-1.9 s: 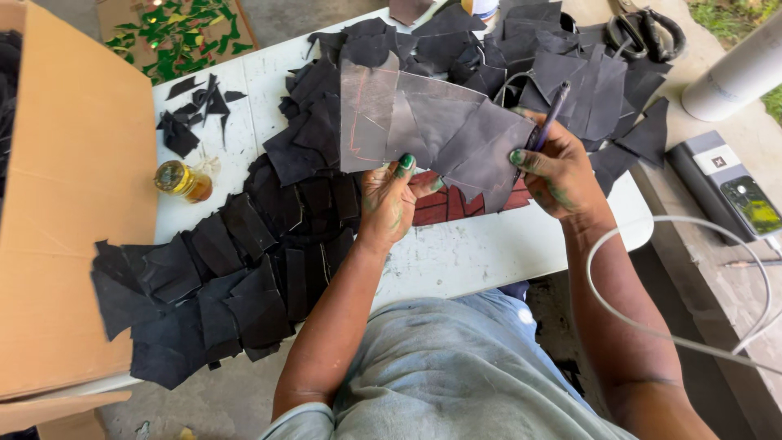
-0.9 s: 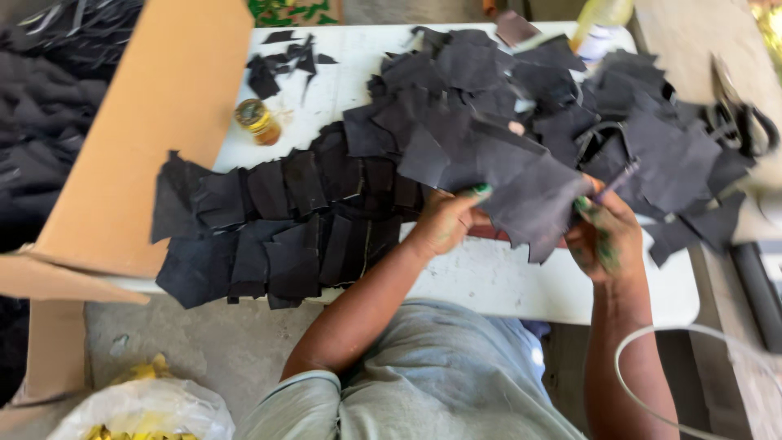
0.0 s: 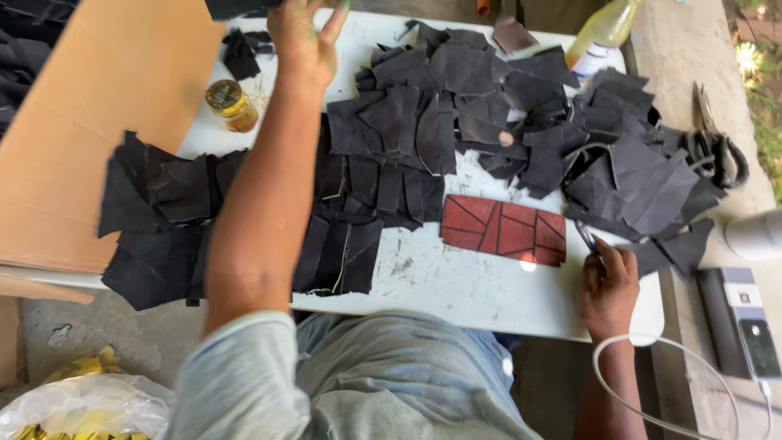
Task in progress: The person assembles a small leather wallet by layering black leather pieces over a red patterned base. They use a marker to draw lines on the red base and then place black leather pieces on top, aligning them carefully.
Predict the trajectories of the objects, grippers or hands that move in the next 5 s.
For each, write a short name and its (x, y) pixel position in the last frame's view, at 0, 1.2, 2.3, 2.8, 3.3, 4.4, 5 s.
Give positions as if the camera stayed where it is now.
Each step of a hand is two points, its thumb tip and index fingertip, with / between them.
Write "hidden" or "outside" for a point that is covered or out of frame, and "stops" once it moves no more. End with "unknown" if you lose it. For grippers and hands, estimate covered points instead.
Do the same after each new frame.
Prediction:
wide black leather patchwork panel: (242, 7) (355, 90) stops
purple pen: (588, 241) (568, 246) (572, 253) stops
red patterned template: (503, 230) (538, 240) (578, 232) stops
black leather piece with pointed corner: hidden (516, 99) (542, 136) (481, 173) (454, 180) (459, 190) (466, 192)
thin black leather strip: hidden hidden (663, 192) (546, 205) (509, 205) (495, 200) (494, 201)
left hand: outside (472, 277)/(474, 254) (522, 142)/(518, 126) (479, 183)/(464, 121) (450, 199)/(449, 164) (451, 220)/(448, 165) (455, 222)/(459, 167)
right hand: (595, 263)/(596, 240) (567, 268)/(565, 252) (673, 188)/(668, 190) (547, 199)/(550, 190) (514, 211)/(517, 187) (477, 240)/(502, 192) (473, 238)/(500, 191)

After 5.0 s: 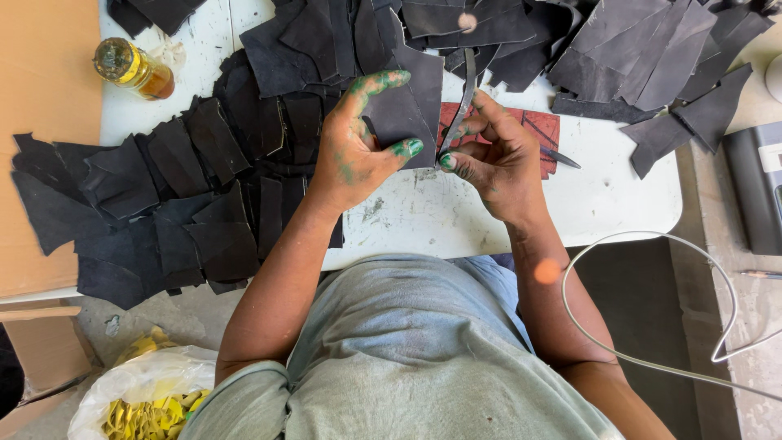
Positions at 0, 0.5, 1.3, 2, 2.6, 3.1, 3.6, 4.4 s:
black leather piece with pointed corner: (407, 110) (412, 117) (417, 133) (417, 139) (410, 139) (401, 143) (416, 159) (416, 156)
thin black leather strip: (462, 108) (449, 121) (446, 144) (443, 151) (440, 148) (430, 145) (450, 135) (450, 134)
left hand: (415, 147)/(402, 78) (416, 153)/(409, 90) (414, 133)/(410, 101) (414, 136)/(408, 111) (407, 132)/(397, 107) (411, 149)/(418, 120) (426, 132)/(433, 110) (426, 129)/(423, 110)
right hand: (444, 160)/(467, 93) (440, 168)/(455, 102) (468, 141)/(454, 117) (461, 128)/(469, 88) (446, 148)/(466, 86) (435, 153)/(458, 91) (459, 124)/(479, 86) (459, 131)/(483, 107)

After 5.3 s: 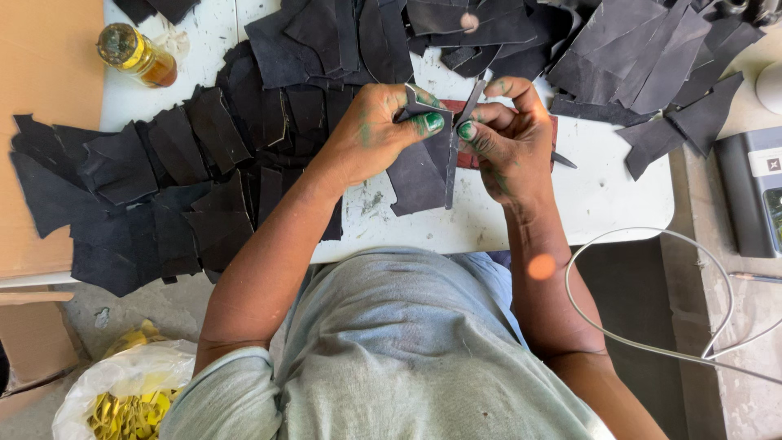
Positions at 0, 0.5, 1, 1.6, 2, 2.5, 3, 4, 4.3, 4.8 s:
black leather piece with pointed corner: (422, 161) (423, 157) (439, 167) (441, 146) (439, 147) (437, 147) (436, 151) (445, 150) (446, 148) (444, 144)
thin black leather strip: (455, 141) (456, 135) (467, 139) hidden hidden hidden (449, 115) (461, 139) (464, 138) (462, 132)
left hand: (442, 126)/(444, 118) (445, 123)/(447, 113) (450, 121)/(452, 116) (438, 170)/(444, 108) (445, 173)/(443, 109) (444, 172)/(441, 100) (441, 174)/(440, 104) (443, 176)/(445, 112) (444, 172)/(452, 109) (447, 170)/(449, 107)
right hand: (470, 121)/(490, 89) (468, 121)/(493, 91) (471, 122)/(492, 101) (453, 176)/(455, 139) (453, 174)/(453, 138) (446, 149)/(446, 114) (447, 163)/(453, 125) (492, 176)/(490, 152) (464, 199)/(465, 163) (457, 189)/(463, 148)

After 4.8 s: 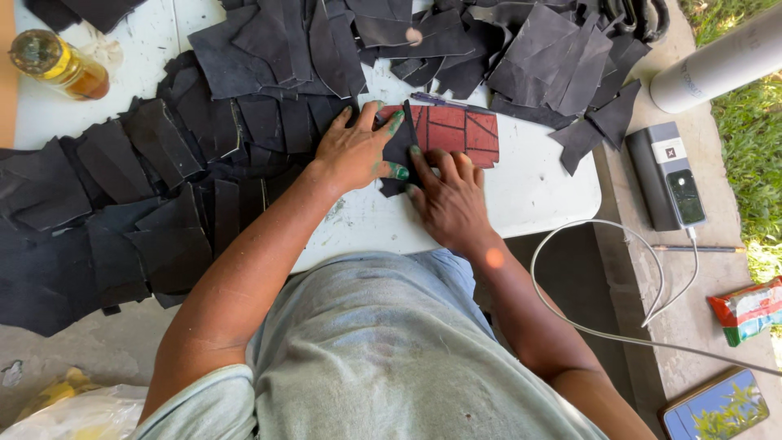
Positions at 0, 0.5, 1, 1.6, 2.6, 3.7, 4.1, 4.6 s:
purple pen: (451, 103) (451, 103) (451, 103) (451, 103) (450, 127) (470, 101) stops
red patterned template: (445, 132) (445, 132) (445, 132) (445, 132) (445, 132) (445, 132) (445, 132) (456, 108)
black leather piece with pointed corner: (396, 149) (397, 150) (401, 152) (400, 153) (391, 146) (380, 165) (375, 198) (383, 207)
thin black leather strip: (412, 137) (413, 139) (417, 142) (415, 139) (412, 123) (405, 158) (399, 190) (407, 196)
smaller black leather patchwork panel: (551, 60) (551, 60) (551, 60) (551, 60) (551, 60) (544, 163) (461, 199) (458, 201)
left hand: (400, 175)/(397, 114) (399, 174)/(396, 113) (400, 174)/(398, 114) (400, 176)/(400, 117) (385, 126)/(388, 92) (384, 145)/(389, 115) (376, 173)/(378, 161) (384, 184)/(383, 168)
right hand: (412, 192)/(415, 152) (419, 193)/(417, 153) (432, 192)/(429, 175) (423, 161)/(422, 154) (474, 137)/(475, 117) (554, 165)/(570, 120) (490, 155)/(517, 136) (486, 137)/(517, 117)

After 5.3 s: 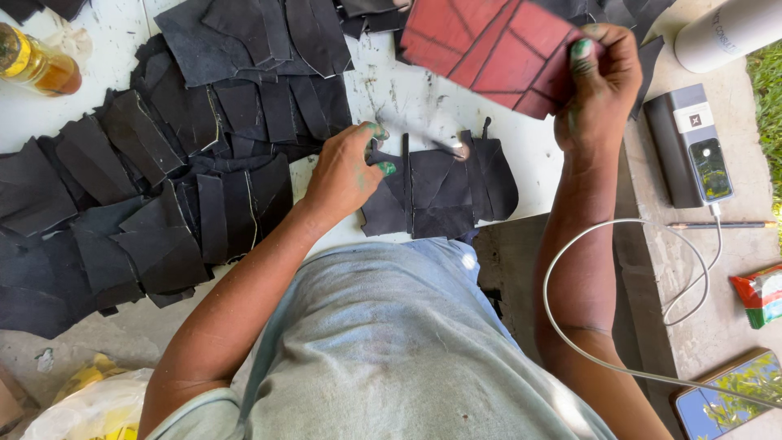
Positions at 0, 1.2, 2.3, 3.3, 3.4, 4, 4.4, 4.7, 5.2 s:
red patterned template: (491, 49) (426, 190) (452, 167) (449, 151) (449, 150) (450, 153) (446, 151) (447, 151) (452, 147)
black leather piece with pointed corner: (385, 196) (360, 175) (376, 114) (378, 95) (377, 95) (356, 129) (367, 105) stops
thin black leather strip: (407, 183) (396, 150) (422, 102) (423, 85) (423, 85) (422, 89) (421, 88) (415, 90) (413, 87)
smaller black leather patchwork panel: (462, 187) (457, 223) (490, 120) (464, 190) (463, 191) (459, 195) stops
left hand: (386, 164)/(383, 135) (369, 211)/(346, 168) (365, 162)/(358, 114) (374, 132)/(367, 105) (374, 133)/(367, 107) (339, 99)/(371, 105) (372, 142)/(374, 108) (366, 137)/(365, 105) (363, 134)/(364, 108)
right hand: (586, 39)/(591, 36) (486, 188)/(508, 144) (493, 174)/(498, 131) (502, 138)/(497, 114) (503, 138)/(497, 116) (506, 140)/(499, 118) (500, 146)/(499, 119) (519, 149)/(502, 118) (551, 128)/(509, 111)

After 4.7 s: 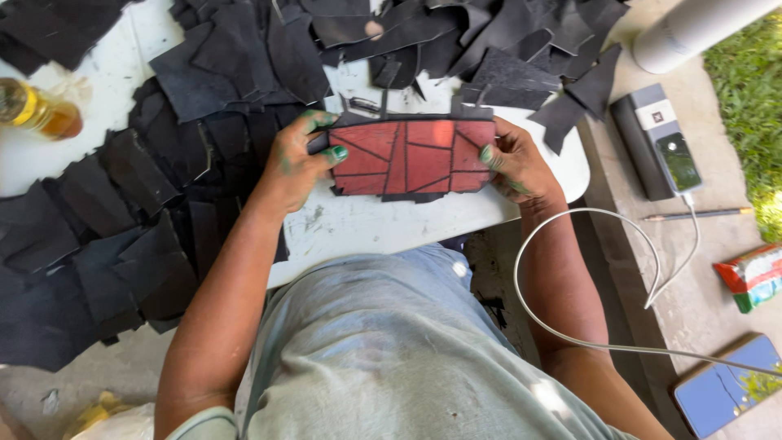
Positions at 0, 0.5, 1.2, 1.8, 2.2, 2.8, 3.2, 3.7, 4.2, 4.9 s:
red patterned template: (412, 156) (427, 145) (403, 160) (491, 130) (501, 124) (514, 129) stops
black leather piece with pointed corner: (340, 123) (341, 120) (352, 130) (362, 172) (355, 194) (356, 194) (358, 187) (357, 183) (346, 163) (371, 113)
thin black leather strip: (384, 105) (381, 102) (394, 112) (388, 164) (375, 183) (382, 177) (381, 171) (378, 168) (374, 146) (405, 97)
smaller black leather patchwork panel: (425, 196) (428, 198) (434, 120) (429, 175) (429, 175) (417, 195) (420, 192) (417, 189) (414, 171) (461, 100)
left hand: (344, 153)/(340, 123) (340, 149)/(339, 126) (357, 165)/(350, 131) (360, 185)/(355, 151) (349, 196)/(350, 175) (374, 167)/(377, 150) (373, 160)/(376, 149) (369, 159)/(357, 156) (316, 170)/(354, 143) (395, 112)/(394, 86)
right hand: (486, 150)/(468, 123) (510, 128)/(473, 116) (467, 158)/(483, 108) (539, 125)/(556, 119) (546, 122)/(569, 105) (394, 165)/(395, 146) (402, 158)/(401, 145) (401, 149)/(400, 140) (398, 130)/(402, 126) (446, 174)/(428, 138)

